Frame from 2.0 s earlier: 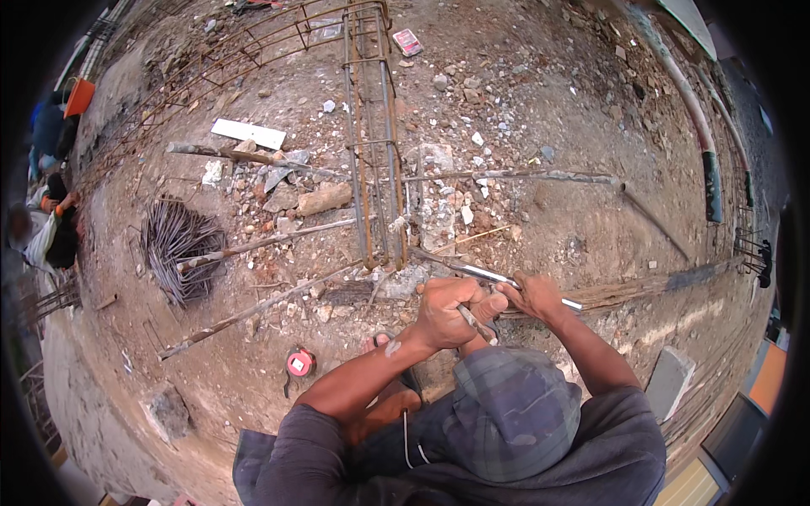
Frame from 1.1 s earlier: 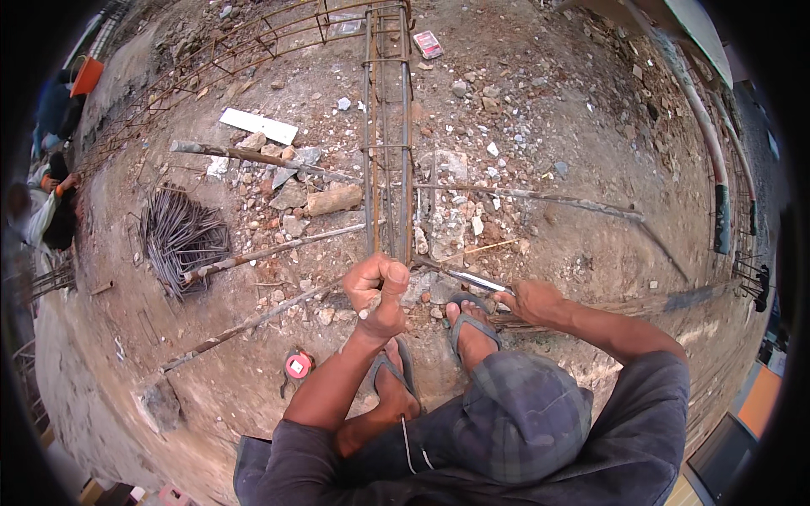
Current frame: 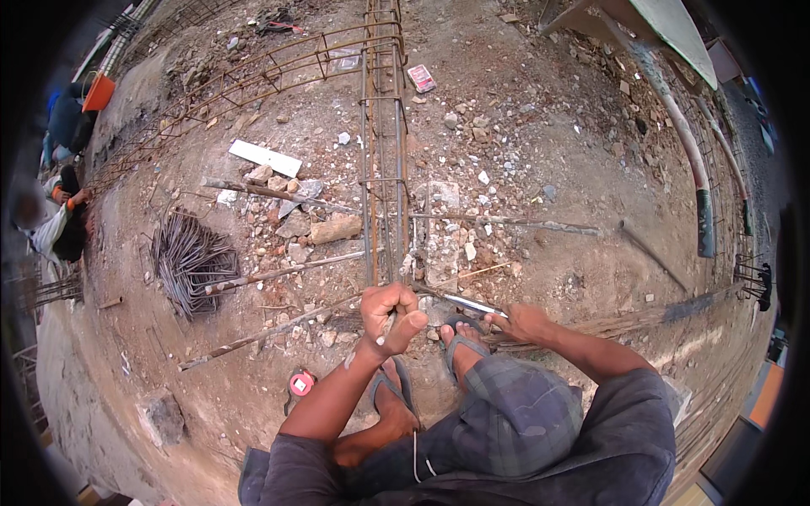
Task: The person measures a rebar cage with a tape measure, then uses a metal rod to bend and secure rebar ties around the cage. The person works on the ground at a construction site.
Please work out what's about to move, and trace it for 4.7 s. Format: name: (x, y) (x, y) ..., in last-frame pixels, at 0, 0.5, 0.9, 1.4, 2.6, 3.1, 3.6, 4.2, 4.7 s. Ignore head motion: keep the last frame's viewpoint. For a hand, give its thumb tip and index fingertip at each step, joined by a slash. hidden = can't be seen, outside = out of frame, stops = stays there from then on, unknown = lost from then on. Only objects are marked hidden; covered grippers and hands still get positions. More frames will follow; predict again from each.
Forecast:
shiny metal rebar bending tool: (478, 306) (496, 234) (496, 215) (495, 223) (493, 229) (483, 230) (478, 236) (490, 244) (501, 245)
cement-crusted rebar rod: (506, 220) (506, 220) (506, 220) (506, 220) (393, 204) (377, 202) (409, 208) stops
left hand: (413, 316)/(407, 308) (333, 269)/(360, 232) (376, 260)/(406, 236) (508, 226)/(501, 244) (323, 183)/(380, 223) (324, 200)/(386, 217) (356, 214)/(410, 208) (237, 174)/(280, 146) (319, 310)/(293, 263)
right hand: (488, 317)/(509, 319) (514, 249)/(525, 251) (496, 222)/(512, 220) (499, 231)/(515, 229) (491, 234)/(514, 239) (488, 238)/(516, 245) (489, 246)/(507, 250) (499, 264)/(511, 282) (522, 277)/(518, 258)

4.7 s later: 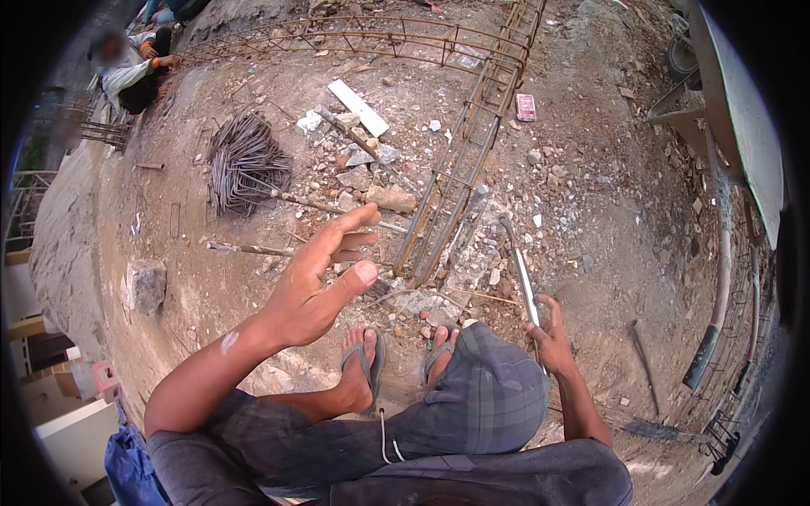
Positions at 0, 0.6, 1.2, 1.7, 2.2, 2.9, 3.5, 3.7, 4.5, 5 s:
shiny metal rebar bending tool: (526, 285) (566, 274) (64, 323) (197, 148) (321, 226) (333, 240) (333, 223) (326, 226) (339, 235) (335, 235)
cement-crusted rebar rod: (281, 252) (281, 252) (281, 252) (281, 252) (281, 252) (345, 271) (343, 284) (345, 289) (381, 309) (391, 319)
left hand: (361, 251)/(356, 203) (302, 292)/(310, 276) (354, 268)/(369, 255) (240, 194)/(291, 151) (372, 239)/(386, 239) (368, 244)/(369, 248) (355, 223)/(355, 222) (354, 230)/(354, 229) (358, 234)/(357, 232) (359, 237)/(357, 236)
right hand: (530, 321)/(535, 304) (550, 274)/(566, 268) unknown

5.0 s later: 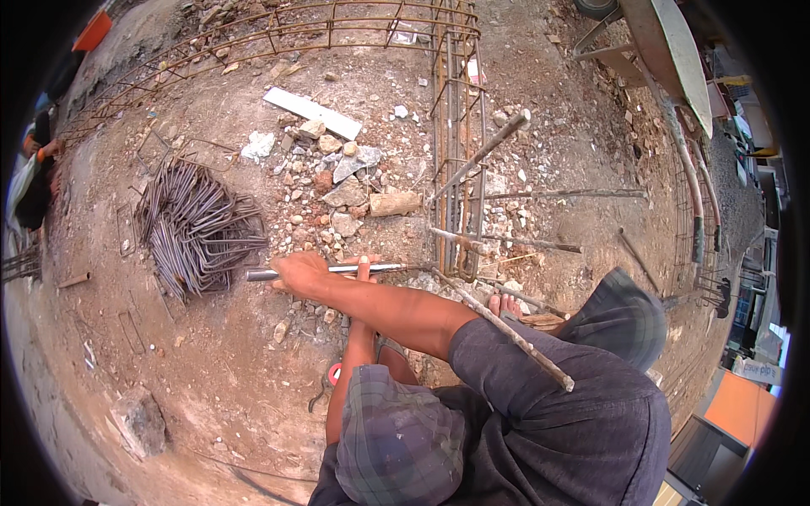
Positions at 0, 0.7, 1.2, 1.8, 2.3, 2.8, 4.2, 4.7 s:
shiny metal rebar bending tool: (335, 269) (328, 264) (340, 243) (348, 262) (351, 271) (351, 270) (339, 241) (339, 257)
cement-crusted rebar rod: (463, 242) (463, 242) (468, 238) (474, 242) (481, 235) (484, 232) (508, 229) (510, 219)
left hand: (364, 260)/(356, 259) (331, 234)/(344, 252) (335, 219)/(351, 231) (318, 247)/(346, 256) (358, 250)/(367, 250) (358, 252)/(366, 249) (327, 216)/(338, 231) (341, 224)/(345, 236)
right hand: (270, 291)/(283, 275) (282, 281)/(273, 269) (286, 257)/(277, 237) (289, 291)/(284, 275) (297, 310)/(293, 295) (290, 318)/(300, 301) (285, 255)/(284, 247) (289, 283)/(291, 275)

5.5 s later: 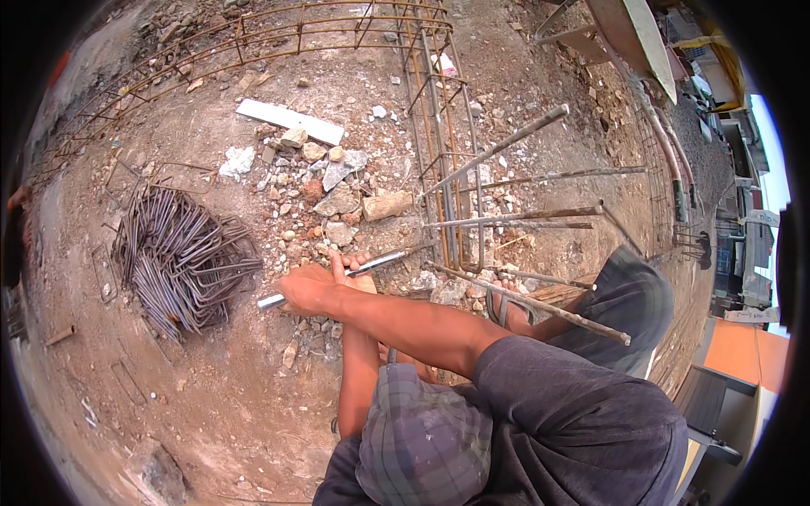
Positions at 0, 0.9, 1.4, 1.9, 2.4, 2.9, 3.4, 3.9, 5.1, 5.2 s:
shiny metal rebar bending tool: (346, 273) (341, 228) (352, 255) (370, 262) (358, 268) (347, 253) (334, 227) (337, 225) (340, 236) (341, 239)
oblong tan stone: (387, 205) (387, 205) (387, 205) (380, 202) (280, 277) (338, 313) stops
left hand: (326, 253)/(341, 262) (325, 206)/(336, 211) (359, 238)/(356, 235) (369, 222)/(368, 194) (277, 310)/(259, 299) (280, 304)/(270, 293) (258, 243)/(248, 236) (269, 244)/(260, 240) (271, 275)/(263, 272) (273, 275)/(265, 272)
right hand: (289, 305)/(293, 298) (283, 254)/(288, 247) (308, 319)/(319, 292) (337, 311)/(333, 302) (328, 315)/(325, 308) (309, 299)/(307, 292) (284, 254)/(280, 242) (296, 248)/(296, 242) (291, 280)/(300, 265) (291, 282)/(301, 266)

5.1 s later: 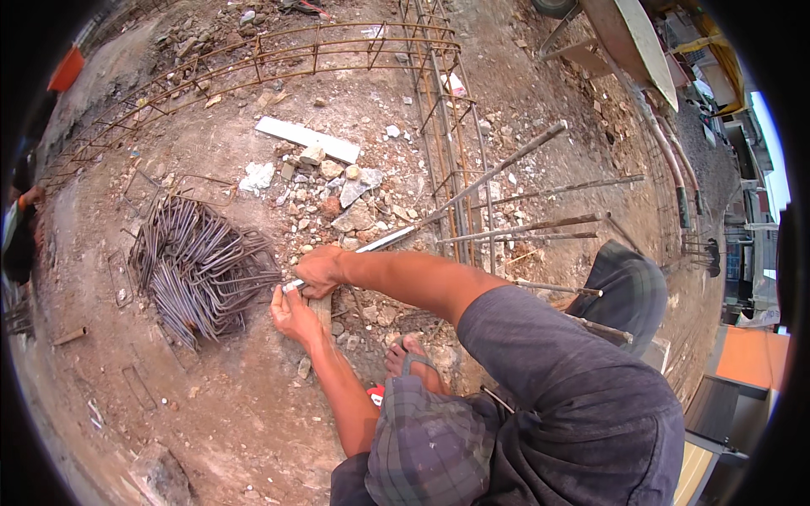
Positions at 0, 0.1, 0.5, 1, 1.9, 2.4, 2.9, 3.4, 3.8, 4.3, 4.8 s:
shiny metal rebar bending tool: (357, 253) (358, 255) (361, 253) (360, 258) (379, 262) (366, 264) (369, 279) (338, 290) (356, 273) (357, 257) (373, 270)
cement-crusted rebar rod: (521, 228) (521, 228) (521, 228) (521, 228) (521, 228) (521, 228) (521, 228) (524, 222) (517, 244) (530, 232) (550, 239)
cement-crusted rebar rod: (497, 170) (498, 170) (508, 165) (508, 171) (515, 172) (509, 172) (527, 162) stops
left hand: (290, 288)/(281, 285) (291, 288)/(284, 285) (284, 270)/(286, 272) (293, 273)/(291, 279) (297, 280)/(309, 304) (278, 284)/(297, 300) (266, 308)/(278, 318) (529, 234)/(527, 223) (494, 248)/(523, 248) (506, 230)/(527, 239) (548, 303)/(514, 198)
right hand: (309, 294)/(318, 280) (309, 295)/(319, 281) (309, 293)/(313, 281) (319, 300)/(312, 287) (329, 310)/(329, 295) (324, 306)/(326, 294) (332, 319)/(334, 313) (313, 315)/(314, 310) (321, 318)/(323, 312) (330, 321)/(332, 314) (300, 285)/(305, 273)

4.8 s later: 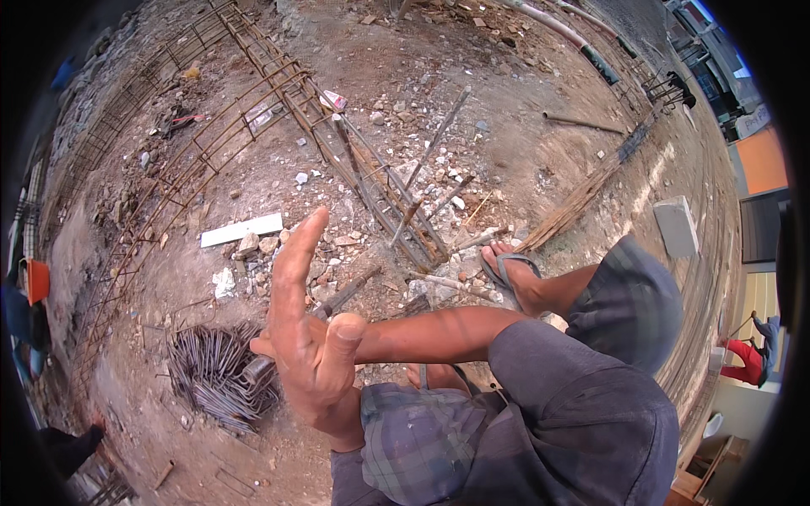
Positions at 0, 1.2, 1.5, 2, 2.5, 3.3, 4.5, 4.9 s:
shiny metal rebar bending tool: (316, 316) (634, 74) (505, 70) (431, 99) (421, 100) (370, 128) (347, 128) (339, 125)
left hand: (332, 336)/(299, 239) (318, 219)/(379, 197) (315, 229)/(329, 207) (494, 317)/(450, 295) (414, 169)/(415, 159) (414, 202)/(452, 191) (432, 270)/(443, 219) (451, 225)/(427, 218)

